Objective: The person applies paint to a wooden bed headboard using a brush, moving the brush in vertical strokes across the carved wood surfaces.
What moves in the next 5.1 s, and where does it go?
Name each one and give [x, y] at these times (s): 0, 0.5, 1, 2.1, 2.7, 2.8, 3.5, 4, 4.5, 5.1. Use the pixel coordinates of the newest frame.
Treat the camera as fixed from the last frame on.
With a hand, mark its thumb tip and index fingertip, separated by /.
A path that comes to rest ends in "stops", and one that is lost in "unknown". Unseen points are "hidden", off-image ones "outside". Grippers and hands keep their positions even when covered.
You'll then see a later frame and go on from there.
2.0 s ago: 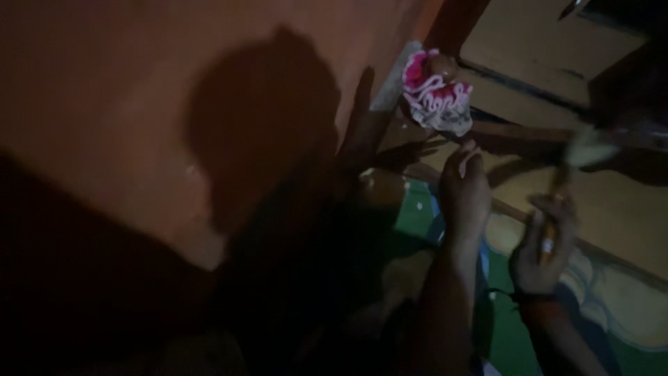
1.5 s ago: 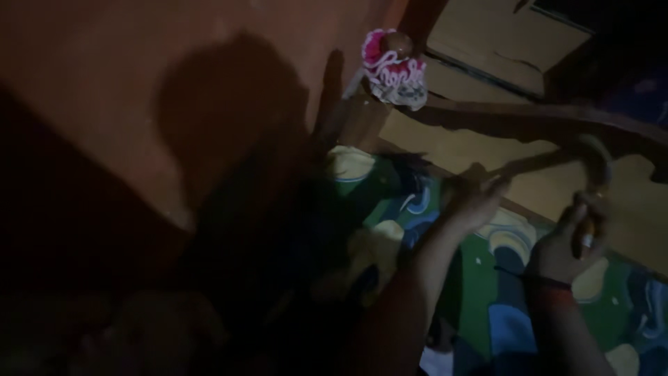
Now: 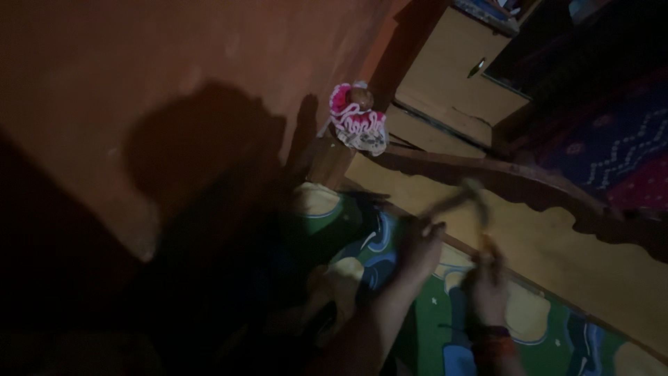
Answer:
paintbrush with orange handle: [484, 230] [438, 220] [484, 234] [575, 267] [508, 233] [554, 256] [568, 264] [503, 210] [484, 230] [516, 237]
left hand: [441, 220]/[435, 216] [427, 201]/[423, 195] [419, 200]/[418, 192] [418, 193]/[413, 184] [427, 194]/[425, 186] [428, 194]/[426, 185] [475, 243]/[461, 224] [457, 212]/[445, 197] [449, 206]/[437, 189] [446, 206]/[454, 198]
right hand: [484, 253]/[488, 241] [452, 251]/[453, 236] [480, 257]/[481, 243] [558, 286]/[570, 281] [510, 255]/[505, 251] [545, 276]/[546, 269] [566, 279]/[563, 275] [497, 250]/[503, 231] [485, 256]/[487, 247] [512, 264]/[514, 252]

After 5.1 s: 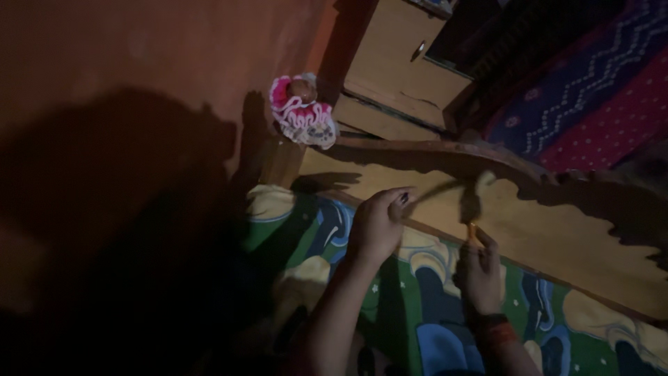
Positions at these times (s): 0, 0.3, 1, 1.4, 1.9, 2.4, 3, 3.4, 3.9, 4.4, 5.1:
paintbrush with orange handle: [471, 217] [503, 219] [517, 213] [428, 198] [482, 214] [524, 231] [508, 216] [434, 199] [496, 230] [423, 202] [443, 209]
left hand: [399, 199]/[407, 189] [399, 201]/[413, 186] [392, 191]/[402, 188] [384, 195]/[390, 179] [380, 197]/[372, 164] [400, 189]/[410, 196] [399, 197]/[409, 195] [393, 195]/[401, 192] [403, 207]/[417, 185] [429, 221]/[427, 224] [449, 241]/[426, 225]
right hand: [470, 245]/[471, 232] [502, 245]/[503, 233] [508, 238]/[513, 226] [434, 228]/[433, 210] [475, 241]/[480, 228] [511, 251]/[517, 240] [499, 242]/[500, 228] [441, 231]/[441, 214] [493, 251]/[490, 240] [417, 258]/[427, 225] [428, 254]/[426, 239]

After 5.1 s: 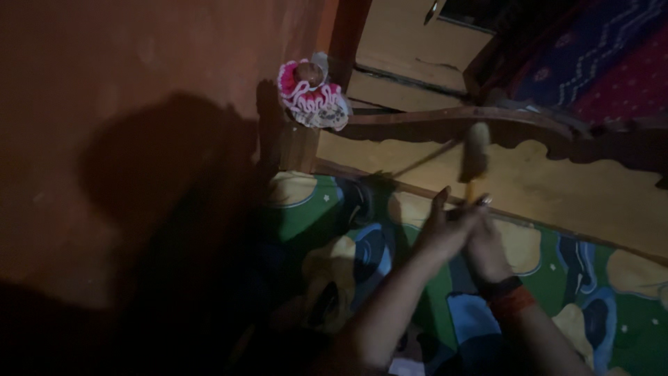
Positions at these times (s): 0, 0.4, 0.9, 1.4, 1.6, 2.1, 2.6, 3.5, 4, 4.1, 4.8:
paintbrush with orange handle: [473, 175] [478, 171] [446, 170] [392, 176] [425, 162] [384, 164] [414, 161] [397, 172] [468, 172] [440, 169] [444, 176]
left hand: [481, 208]/[455, 195] [486, 206]/[466, 201] [488, 218]/[461, 205] [406, 209]/[404, 202] [416, 199]/[420, 191] [423, 198]/[410, 187] [431, 200]/[419, 187] [440, 209]/[424, 194] [492, 231]/[462, 193] [481, 224]/[429, 195] [508, 237]/[464, 197]
right hand: [461, 224]/[457, 209] [471, 209]/[466, 223] [449, 213]/[442, 217] [408, 219]/[405, 221] [419, 209]/[415, 209] [398, 206]/[395, 204] [417, 207]/[413, 200] [412, 217]/[409, 205] [445, 218]/[447, 203] [434, 215]/[433, 198] [454, 222]/[451, 200]

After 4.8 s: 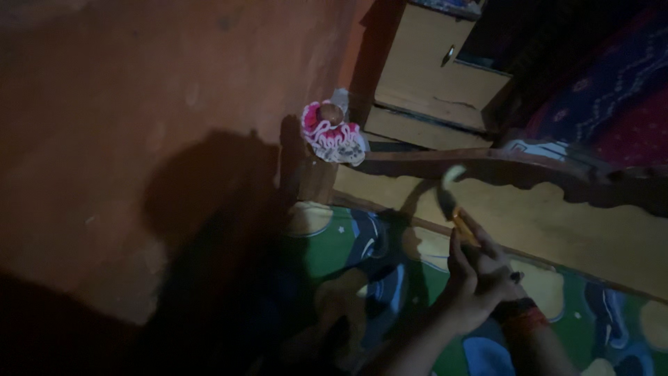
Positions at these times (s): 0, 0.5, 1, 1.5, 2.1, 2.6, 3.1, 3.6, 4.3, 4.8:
paintbrush with orange handle: [452, 210] [495, 226] [530, 230] [445, 200] [456, 226] [568, 237] [554, 238] [464, 221] [462, 222] [506, 226]
left hand: [514, 274]/[471, 232] [520, 307]/[477, 243] [520, 314]/[495, 238] [508, 279]/[444, 223] [445, 219]/[434, 200] [431, 224]/[405, 180] [421, 226]/[413, 184] [431, 217]/[415, 183] [412, 206]/[405, 193] [413, 209]/[411, 199]
right hand: [461, 256]/[459, 234] [476, 264]/[487, 242] [509, 252]/[536, 233] [457, 243]/[462, 215] [465, 266]/[467, 232] [551, 255]/[572, 241] [546, 259]/[559, 244] [475, 252]/[476, 231] [472, 261]/[477, 235] [496, 256]/[511, 233]

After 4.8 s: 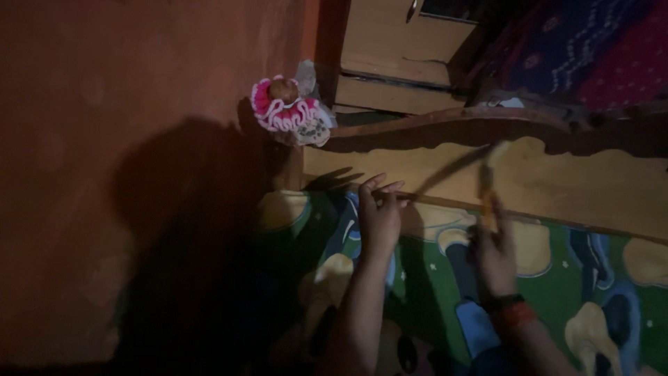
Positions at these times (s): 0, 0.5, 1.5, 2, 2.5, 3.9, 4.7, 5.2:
paintbrush with orange handle: [486, 190] [573, 215] [467, 187] [565, 188] [487, 195] [495, 182] [511, 193] [418, 191]
left hand: [387, 186]/[385, 175] [394, 187]/[389, 175] [417, 189]/[414, 169] [385, 173]/[385, 162] [376, 171]/[376, 162] [385, 181]/[372, 155] [385, 168]/[400, 198] [387, 170]/[400, 195]
right hand: [480, 223]/[493, 196] [554, 226]/[574, 216] [471, 221]/[477, 193] [544, 215]/[560, 193] [488, 216]/[492, 192] [498, 205]/[500, 179] [514, 217]/[513, 196] [432, 226]/[432, 201]

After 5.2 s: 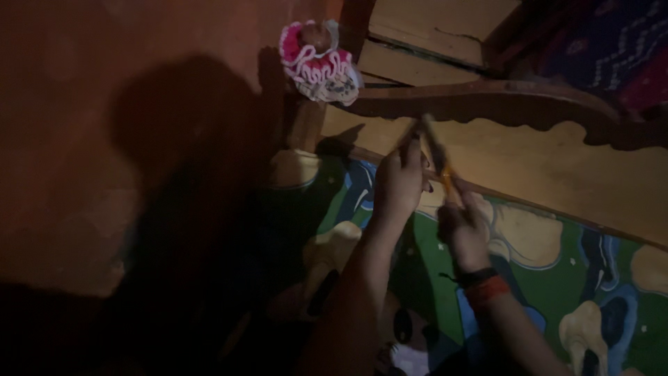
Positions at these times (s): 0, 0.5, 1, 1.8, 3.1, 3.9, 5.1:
paintbrush with orange handle: [443, 167] [483, 177] [539, 187] [522, 173] [464, 177] [448, 186] [431, 188]
left hand: [418, 138]/[426, 166] [416, 137]/[419, 163] [434, 160]/[421, 177] [502, 202]/[481, 194] [471, 202]/[447, 202] [455, 193]/[432, 209] [452, 198]/[446, 215]
right hand: [452, 204]/[455, 180] [473, 213]/[495, 185] [522, 211]/[536, 189] [516, 191]/[523, 173] [447, 202]/[449, 189] [458, 181]/[458, 170] [448, 193]/[443, 184]

